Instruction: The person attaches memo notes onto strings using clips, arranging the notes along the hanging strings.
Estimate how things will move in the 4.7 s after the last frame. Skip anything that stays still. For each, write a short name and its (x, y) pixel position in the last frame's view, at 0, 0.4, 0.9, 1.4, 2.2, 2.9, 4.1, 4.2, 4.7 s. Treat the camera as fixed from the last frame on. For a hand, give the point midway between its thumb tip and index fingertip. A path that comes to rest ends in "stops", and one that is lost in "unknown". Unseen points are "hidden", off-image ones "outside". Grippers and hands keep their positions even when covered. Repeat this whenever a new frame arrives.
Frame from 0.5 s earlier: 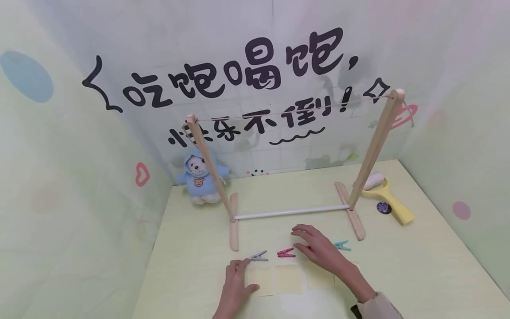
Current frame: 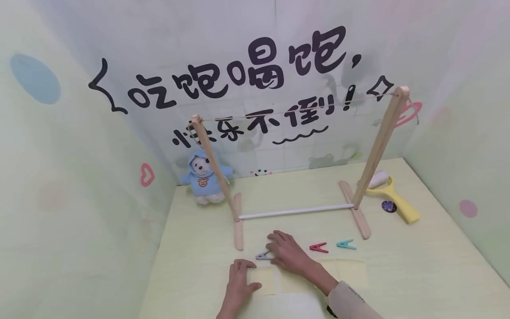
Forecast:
gray clip: (264, 256) (264, 255) (269, 249) (274, 229) (282, 147) (266, 100) (246, 110) (246, 111) (248, 118)
yellow memo note: (263, 281) (262, 280) (262, 277) (261, 256) (262, 173) (260, 135) (256, 131) (256, 132) (255, 137)
left hand: (259, 278) (259, 275) (254, 270) (251, 251) (249, 173) (244, 128) (239, 125) (239, 126) (241, 130)
right hand: (270, 256) (272, 255) (272, 248) (275, 230) (288, 144) (269, 92) (248, 106) (247, 106) (255, 107)

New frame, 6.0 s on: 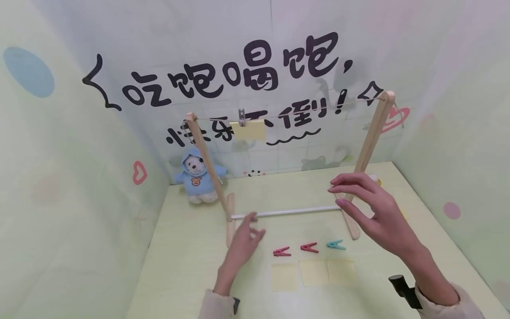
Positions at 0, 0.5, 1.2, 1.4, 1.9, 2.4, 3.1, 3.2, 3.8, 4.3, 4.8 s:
red clip: (282, 253) (282, 253) (281, 252) (281, 252) (282, 250) (291, 245) (302, 215) (304, 210) (308, 170) (302, 122) (293, 104)
yellow memo note: (284, 277) (284, 277) (285, 276) (285, 276) (285, 274) (285, 274) (285, 260) (284, 253) (284, 193) (285, 150) (288, 137)
left hand: (263, 224) (277, 274) (276, 280) (276, 279) (276, 278) (276, 277) (276, 262) (275, 255) (273, 193) (273, 152) (276, 138)
right hand: (335, 199) (320, 217) (289, 251) (289, 254) (289, 252) (291, 242) (304, 216) (306, 209) (311, 169) (307, 115) (295, 95)

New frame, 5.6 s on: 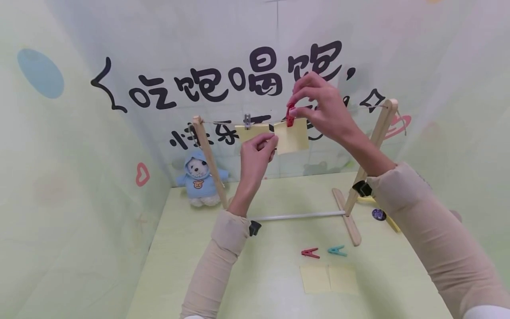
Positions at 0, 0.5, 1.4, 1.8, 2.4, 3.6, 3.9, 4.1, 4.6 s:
left hand: (279, 136) (279, 137) (274, 143) (273, 168) (301, 264) (307, 278) (304, 277) stops
right hand: (292, 106) (289, 111) (347, 151) (382, 212) (381, 247) (319, 254) (318, 256) (318, 256) (325, 253)

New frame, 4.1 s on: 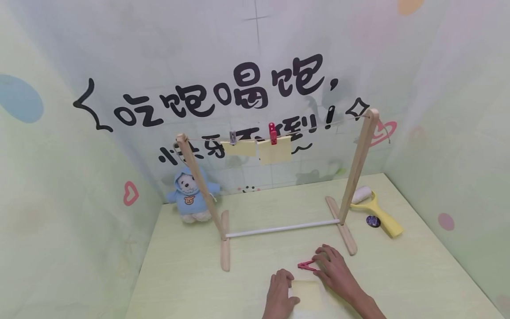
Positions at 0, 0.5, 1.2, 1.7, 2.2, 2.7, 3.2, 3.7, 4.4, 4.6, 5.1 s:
red clip: (307, 265) (313, 263) (323, 257) (338, 229) (336, 165) (325, 122) (312, 118) (307, 125) stops
yellow memo note: (307, 294) (306, 294) (306, 293) (306, 262) (305, 188) (310, 157) (312, 146) (313, 144) (312, 146) (312, 145) (310, 141)
left hand: (299, 291) (299, 292) (298, 287) (297, 256) (294, 185) (300, 152) (301, 144) (302, 141) (301, 144) (301, 148) (299, 169)
right hand: (315, 269) (320, 266) (327, 252) (343, 230) (343, 165) (330, 116) (315, 110) (309, 119) (325, 119) (352, 138) (382, 211)

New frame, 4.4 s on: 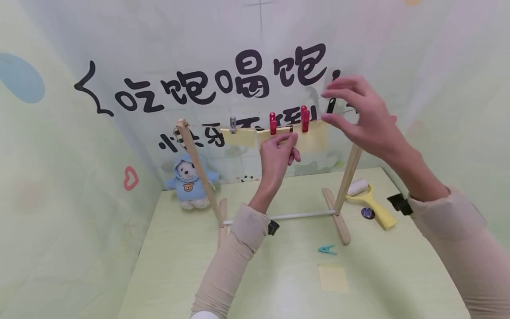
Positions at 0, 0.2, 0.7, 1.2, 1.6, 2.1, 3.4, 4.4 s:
teal clip: (328, 250) (328, 250) (328, 250) (328, 250) (328, 250) (327, 249) (332, 245) (359, 189)
yellow memo note: (334, 278) (334, 278) (334, 278) (334, 278) (334, 278) (333, 277) (330, 268) (327, 210)
left hand: (300, 134) (300, 138) (297, 159) (320, 255) (327, 270) (329, 277) (322, 267) (315, 207)
right hand: (325, 108) (350, 128) (376, 201) (369, 230) (355, 237) (334, 253) (336, 244) (367, 190)

